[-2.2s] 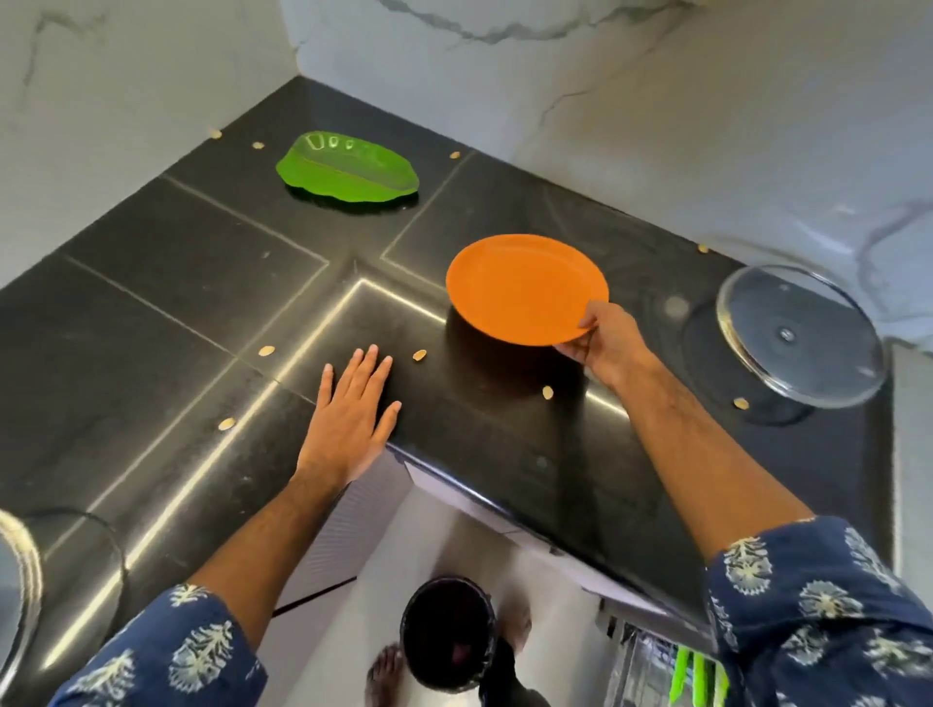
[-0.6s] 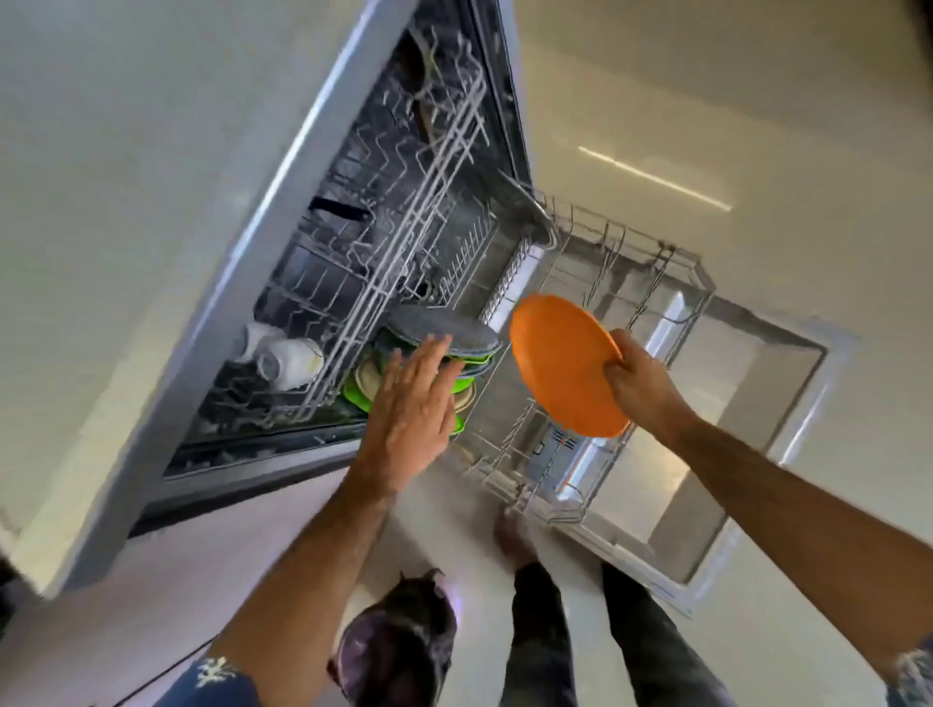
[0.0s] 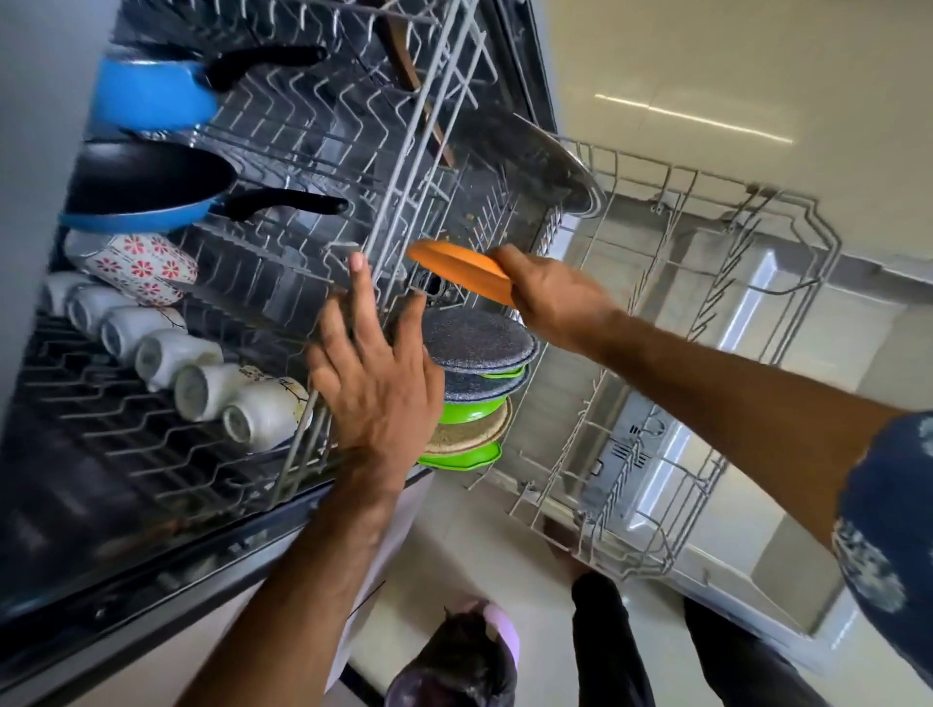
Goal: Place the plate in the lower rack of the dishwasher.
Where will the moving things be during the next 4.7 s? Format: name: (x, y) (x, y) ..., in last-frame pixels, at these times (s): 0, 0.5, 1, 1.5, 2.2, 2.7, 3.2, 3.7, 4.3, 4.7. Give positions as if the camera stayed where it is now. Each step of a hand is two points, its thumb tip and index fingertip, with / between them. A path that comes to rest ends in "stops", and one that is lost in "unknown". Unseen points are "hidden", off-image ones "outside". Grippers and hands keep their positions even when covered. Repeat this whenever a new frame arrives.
orange round plate: (464, 271) (447, 304) (455, 329) stops
left hand: (415, 356)/(405, 299) (421, 351)/(422, 306) (419, 351)/(418, 305) (441, 408)/(394, 315) outside unknown
right hand: (517, 290)/(494, 262) (476, 331)/(471, 290) (509, 345)/(518, 318) (540, 413)/(542, 327) unknown

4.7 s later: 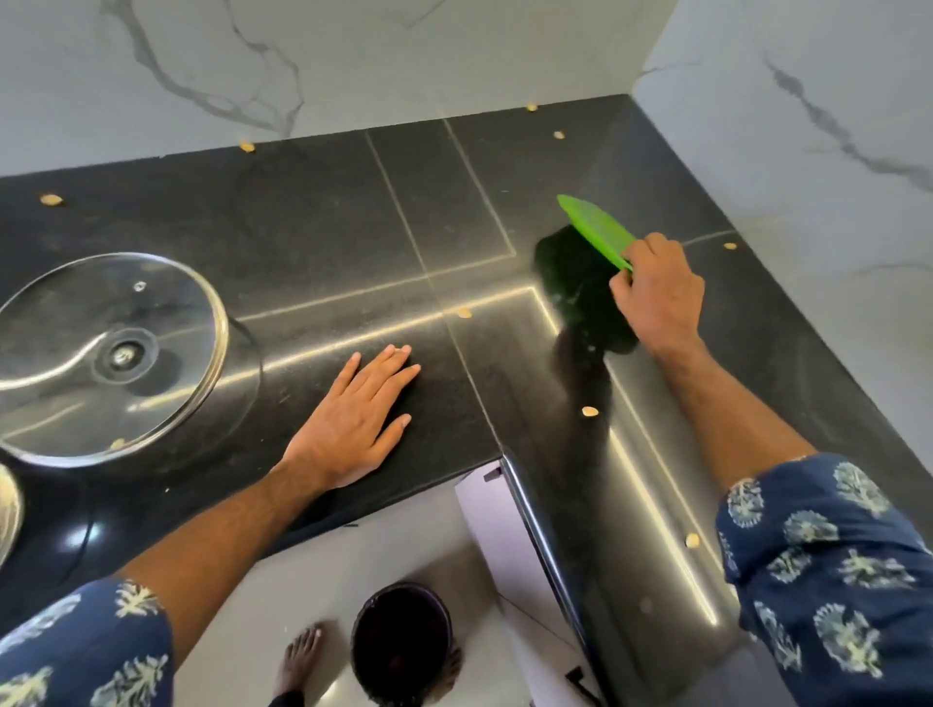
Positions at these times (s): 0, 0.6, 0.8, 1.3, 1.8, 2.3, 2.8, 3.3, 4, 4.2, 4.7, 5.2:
green leaf-shaped plate: (601, 233) (585, 669) outside outside outside outside outside outside stops
left hand: (406, 414)/(411, 364) (447, 528)/(480, 484) outside outside outside outside outside outside outside outside outside outside
right hand: (629, 276)/(634, 265) outside outside outside outside outside outside outside outside outside outside outside

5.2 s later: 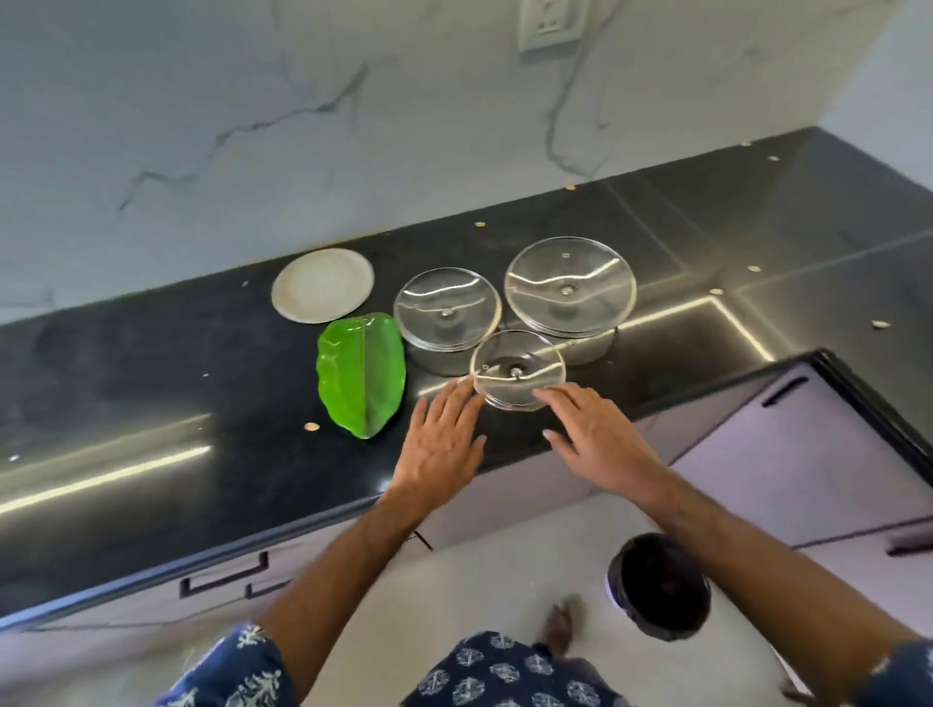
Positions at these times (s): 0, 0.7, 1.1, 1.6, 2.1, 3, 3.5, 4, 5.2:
green leaf-shaped plate: (360, 373) (362, 370) (351, 371) (492, 424) outside outside outside outside outside
left hand: (480, 443)/(477, 400) (324, 382)/(299, 375) (320, 376)/(317, 378) (448, 426)/(454, 406) outside outside outside outside outside
right hand: (547, 435)/(540, 392) (398, 403)/(406, 374) (388, 384)/(385, 368) (515, 433)/(517, 407) outside outside outside outside outside

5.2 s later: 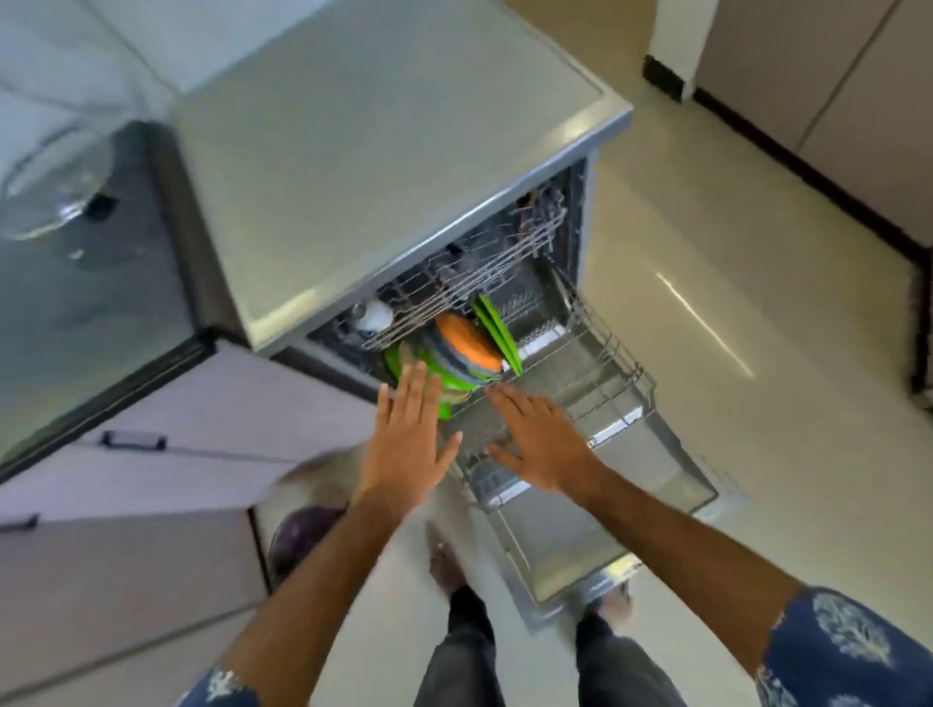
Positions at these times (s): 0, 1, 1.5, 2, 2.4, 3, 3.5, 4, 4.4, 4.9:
small beige round plate: outside outside outside outside outside outside outside outside (374, 705) (496, 429)
left hand: (456, 431)/(427, 379) outside outside outside outside outside outside outside (314, 695)/(317, 606) (439, 406)/(448, 361)
right hand: (483, 446)/(488, 388) outside outside outside outside outside outside outside outside/(443, 695) (522, 451)/(529, 444)

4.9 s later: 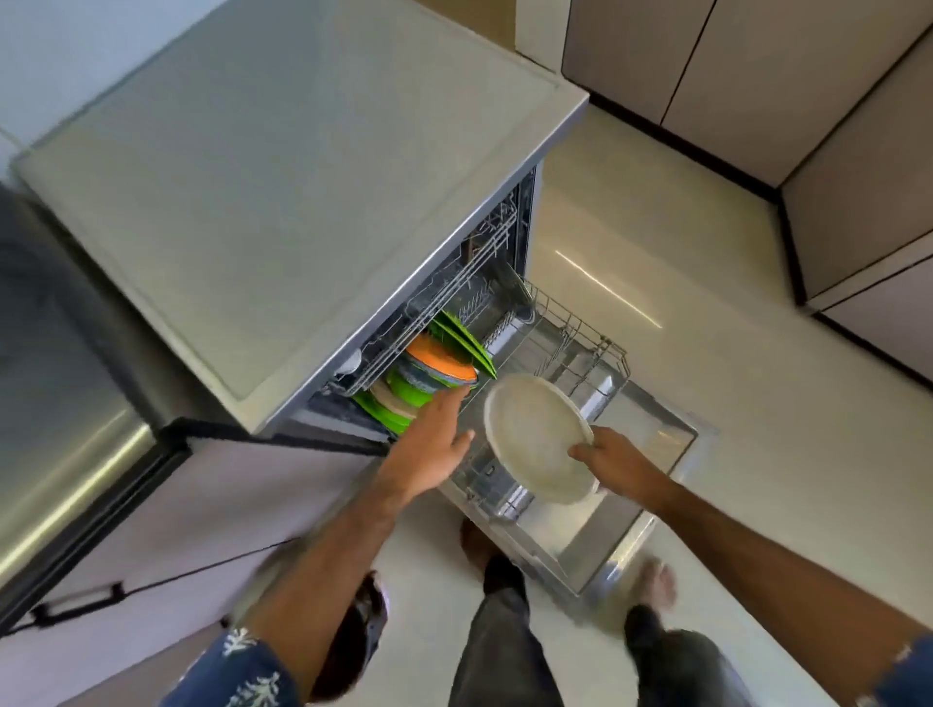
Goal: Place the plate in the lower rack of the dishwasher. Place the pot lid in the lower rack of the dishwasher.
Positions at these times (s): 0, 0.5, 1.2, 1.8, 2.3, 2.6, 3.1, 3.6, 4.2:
small beige round plate: (539, 437) (512, 330) (478, 320) stops
left hand: (475, 431)/(468, 382) (438, 342)/(423, 298) (431, 340)/(415, 301) (473, 384)/(448, 328) (541, 548)/(478, 504) outside outside unknown
right hand: (573, 451)/(570, 443) (531, 332)/(527, 321) (483, 316)/(491, 301) (553, 358)/(541, 319) (582, 486)/(531, 420) outside/(448, 652) outside outside outside

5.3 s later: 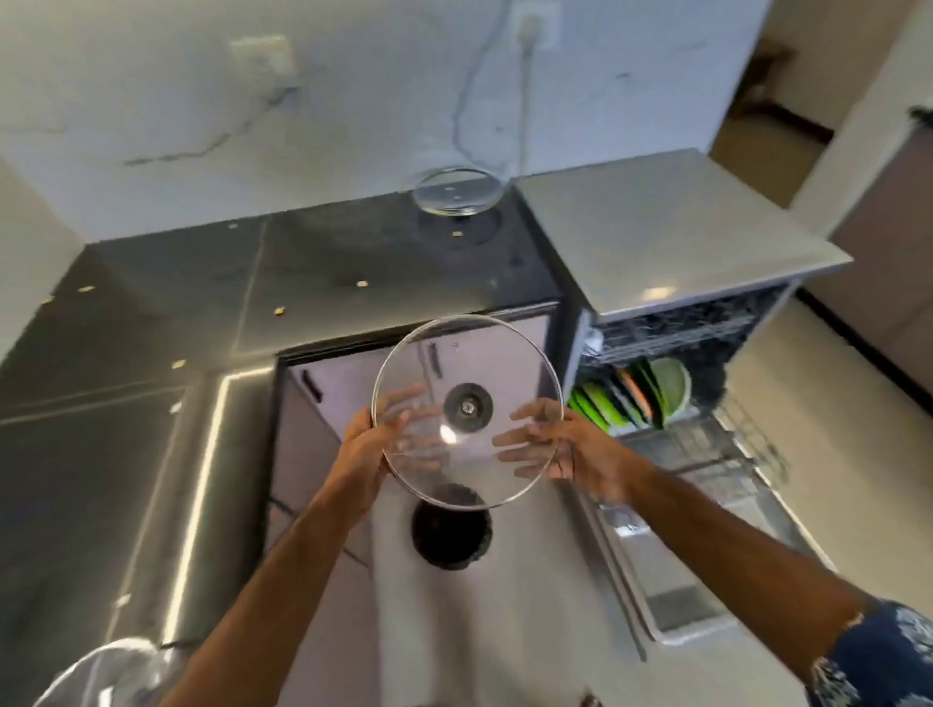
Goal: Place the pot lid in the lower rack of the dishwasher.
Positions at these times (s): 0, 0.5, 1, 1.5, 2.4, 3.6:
large glass pot lid: (466, 411) (728, 487) (765, 447) (786, 436) (759, 431) (829, 400)
left hand: (417, 416)/(423, 395) (713, 425)/(711, 428) (750, 405)/(751, 393) (705, 468)/(698, 451) (709, 481)/(697, 441) (796, 422)/(762, 395)
right hand: (524, 431)/(513, 419) (782, 505)/(746, 475) (792, 456)/(777, 440) (812, 446)/(806, 443) (771, 430)/(769, 433) (802, 424)/(815, 394)

